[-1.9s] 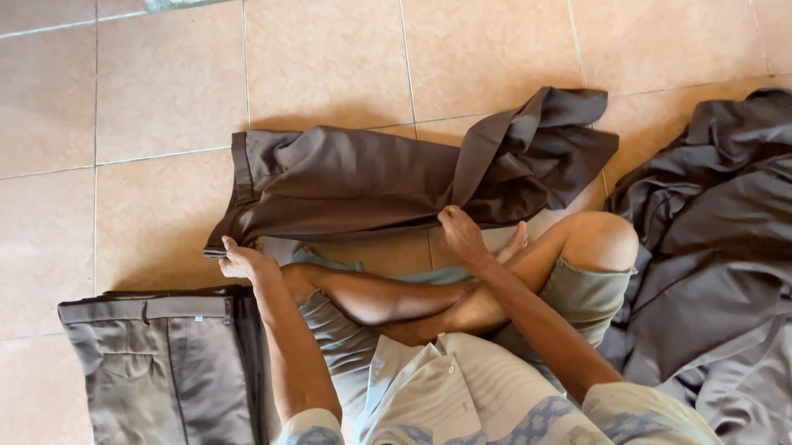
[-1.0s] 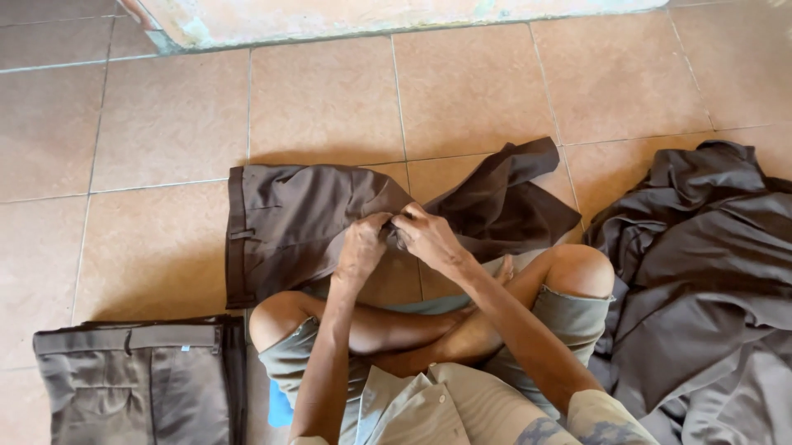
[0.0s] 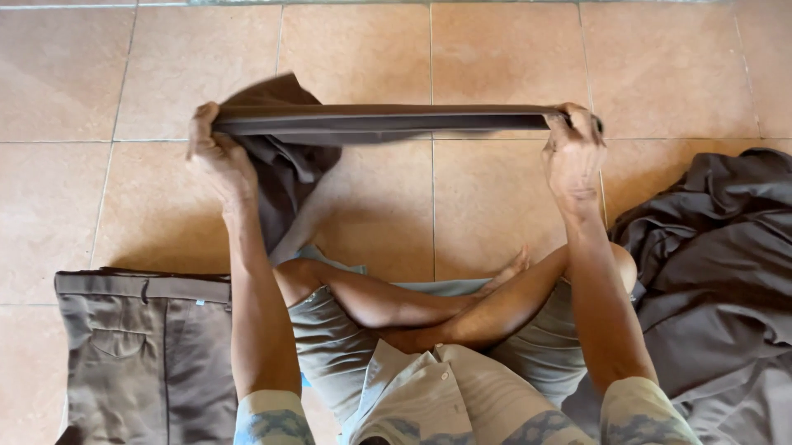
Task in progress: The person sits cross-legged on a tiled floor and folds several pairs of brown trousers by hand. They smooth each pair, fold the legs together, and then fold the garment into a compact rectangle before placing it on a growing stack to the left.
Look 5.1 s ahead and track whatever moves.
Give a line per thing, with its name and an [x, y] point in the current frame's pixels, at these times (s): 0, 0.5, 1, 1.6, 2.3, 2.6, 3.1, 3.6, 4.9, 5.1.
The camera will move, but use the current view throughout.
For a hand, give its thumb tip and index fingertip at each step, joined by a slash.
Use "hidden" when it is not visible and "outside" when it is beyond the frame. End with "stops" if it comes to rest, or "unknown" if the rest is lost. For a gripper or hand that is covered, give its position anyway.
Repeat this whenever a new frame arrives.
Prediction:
brown trousers: [346, 127] [384, 185] [380, 182] [373, 187] [380, 183] [383, 183] [381, 182] [363, 182] [406, 187] [404, 186]
left hand: [213, 126]/[217, 101] [274, 237]/[280, 232] [348, 232]/[350, 210] [325, 229]/[328, 231] [363, 229]/[363, 231] [363, 234]/[365, 238] [379, 243]/[370, 216] [393, 218]/[388, 208] [356, 209]/[348, 210] [392, 226]/[376, 200]
right hand: [556, 126]/[545, 120] [487, 238]/[483, 230] [488, 207]/[494, 215] [486, 207]/[494, 210] [521, 199]/[529, 200] [527, 201]/[531, 200] [533, 204]/[534, 206] [477, 183]/[475, 176] [494, 203]/[519, 190] [495, 203]/[520, 189]

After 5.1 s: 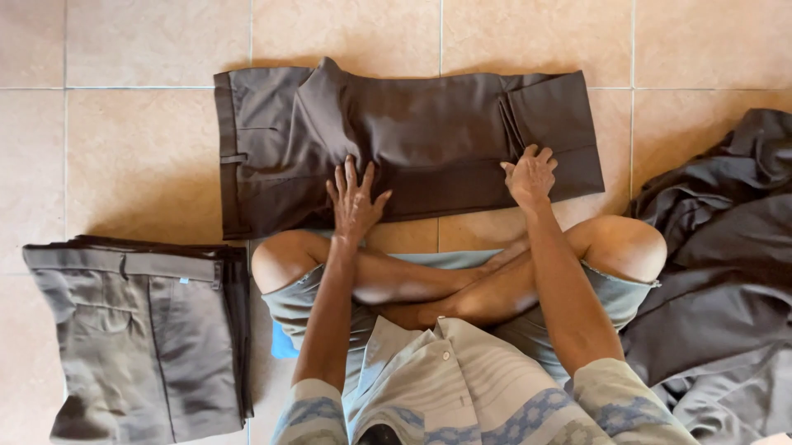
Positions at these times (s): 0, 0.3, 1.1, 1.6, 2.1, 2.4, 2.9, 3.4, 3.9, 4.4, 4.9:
brown trousers: [403, 146] [401, 147] [367, 148] [402, 150] [403, 150] [401, 148] [398, 145] [397, 142] [392, 141] [373, 142] [339, 135]
left hand: [389, 193]/[371, 164] [375, 189]/[359, 156] [388, 190]/[382, 179] [382, 197]/[374, 188] [381, 196]/[375, 189] [427, 166]/[417, 166] [445, 166]/[439, 166] [438, 172]/[421, 154] [415, 185]/[388, 147] [422, 179]/[414, 155] [423, 179]/[409, 157]
right hand: [505, 164]/[535, 149] [515, 165]/[531, 154] [517, 141]/[532, 149] [549, 140]/[569, 138] [461, 172]/[464, 168] [464, 161]/[468, 159] [559, 140]/[576, 135] [556, 148]/[579, 149] [548, 149]/[572, 148] [540, 141]/[553, 142] [411, 72]/[419, 72]

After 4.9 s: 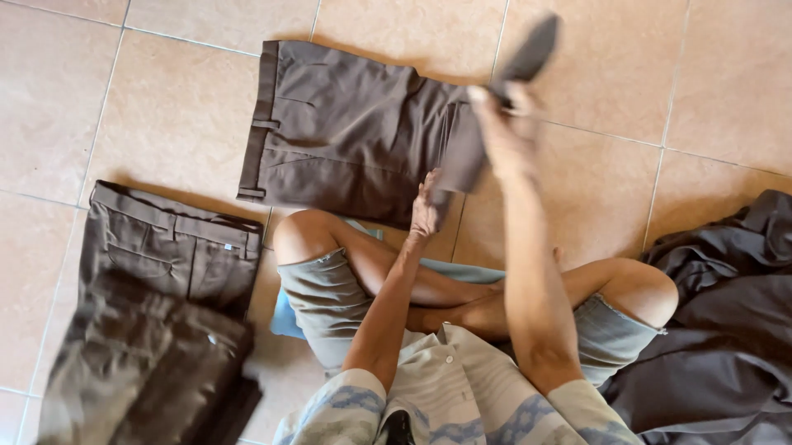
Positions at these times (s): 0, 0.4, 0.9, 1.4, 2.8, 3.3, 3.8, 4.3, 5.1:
brown trousers: [384, 133] [355, 138] [437, 152] [432, 154] [476, 159] [470, 131] [440, 150] [460, 145] [462, 148]
left hand: [447, 194]/[439, 170] [407, 181]/[423, 168] [436, 201]/[439, 204] [397, 158]/[384, 153] [457, 218]/[438, 200] [441, 210]/[433, 216] [423, 248]/[407, 242] [405, 212]/[376, 173] [411, 112]/[382, 87]
right hand: [475, 90]/[481, 91] [450, 163]/[459, 178] [526, 186]/[535, 191] [518, 184]/[524, 193] [441, 173]/[451, 173] [495, 117]/[491, 94] [497, 193]/[515, 201] [528, 182]/[566, 167] [481, 198]/[515, 174]

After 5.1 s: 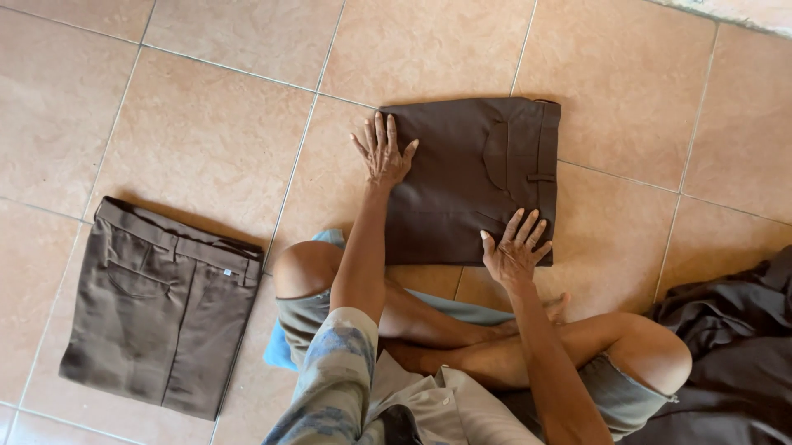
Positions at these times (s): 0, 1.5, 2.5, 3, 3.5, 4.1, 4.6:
brown trousers: [468, 182] [470, 200] [470, 192] [453, 197] [250, 227] outside [86, 357]
left hand: [418, 143]/[390, 116] [415, 225]/[386, 191] [393, 191]/[377, 187] [381, 189]/[373, 180] [225, 216]/[215, 210] outside [178, 391]/[178, 400]
right hand: [485, 234]/[520, 212] [495, 233]/[526, 214] [539, 208]/[548, 212] [535, 184]/[540, 185] [394, 128]/[403, 128] [91, 238]/[103, 230] [229, 273]/[203, 254]

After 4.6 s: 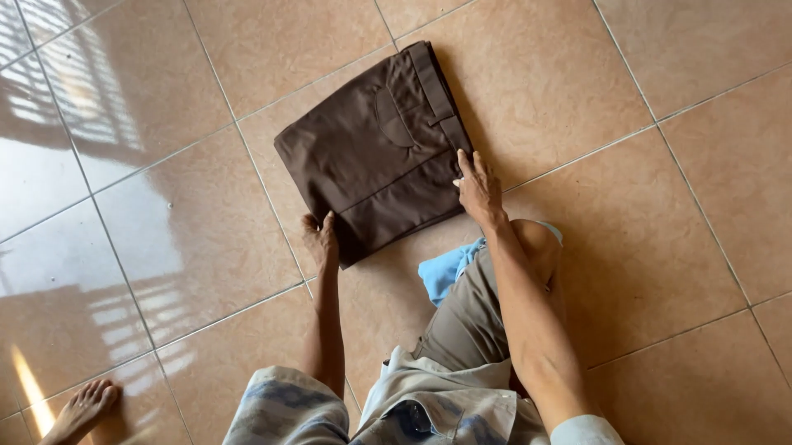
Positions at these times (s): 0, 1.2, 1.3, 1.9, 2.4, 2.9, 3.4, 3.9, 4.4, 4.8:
brown trousers: [375, 152] [408, 174] stops
brown trousers: hidden outside outside outside outside outside outside outside [772, 362] [760, 303]
left hand: [329, 214]/[321, 218] [760, 373]/[764, 311] outside outside outside outside outside [613, 266]/[625, 250] [647, 256]/[620, 242] [625, 297]/[633, 276]
right hand: [459, 181]/[460, 150] outside outside outside outside outside outside [708, 405]/[759, 398] [752, 353]/[756, 349] [634, 347]/[639, 331]

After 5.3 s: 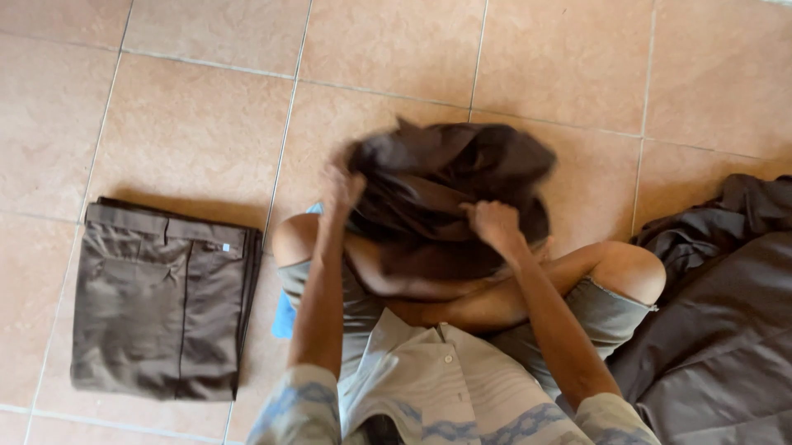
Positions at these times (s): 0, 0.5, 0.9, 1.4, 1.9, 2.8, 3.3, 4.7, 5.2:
brown trousers: [448, 192] [430, 185] [434, 199] [442, 189] [445, 191] [442, 197] [443, 206] [429, 197] [456, 185]
left hand: [362, 174]/[355, 141] [432, 230]/[435, 217] [460, 275]/[458, 274] [441, 225]/[451, 229] [451, 125]/[447, 130] [447, 209]/[431, 176] [483, 218]/[477, 176] [407, 180]/[402, 186] [414, 129]/[407, 129]
right hand: [467, 208]/[482, 219] [454, 186]/[464, 201] [414, 163]/[422, 168] [438, 211]/[450, 183] [436, 223]/[447, 209] [479, 174]/[488, 170] [481, 206]/[473, 189] [487, 200]/[499, 183] [514, 181]/[538, 179]

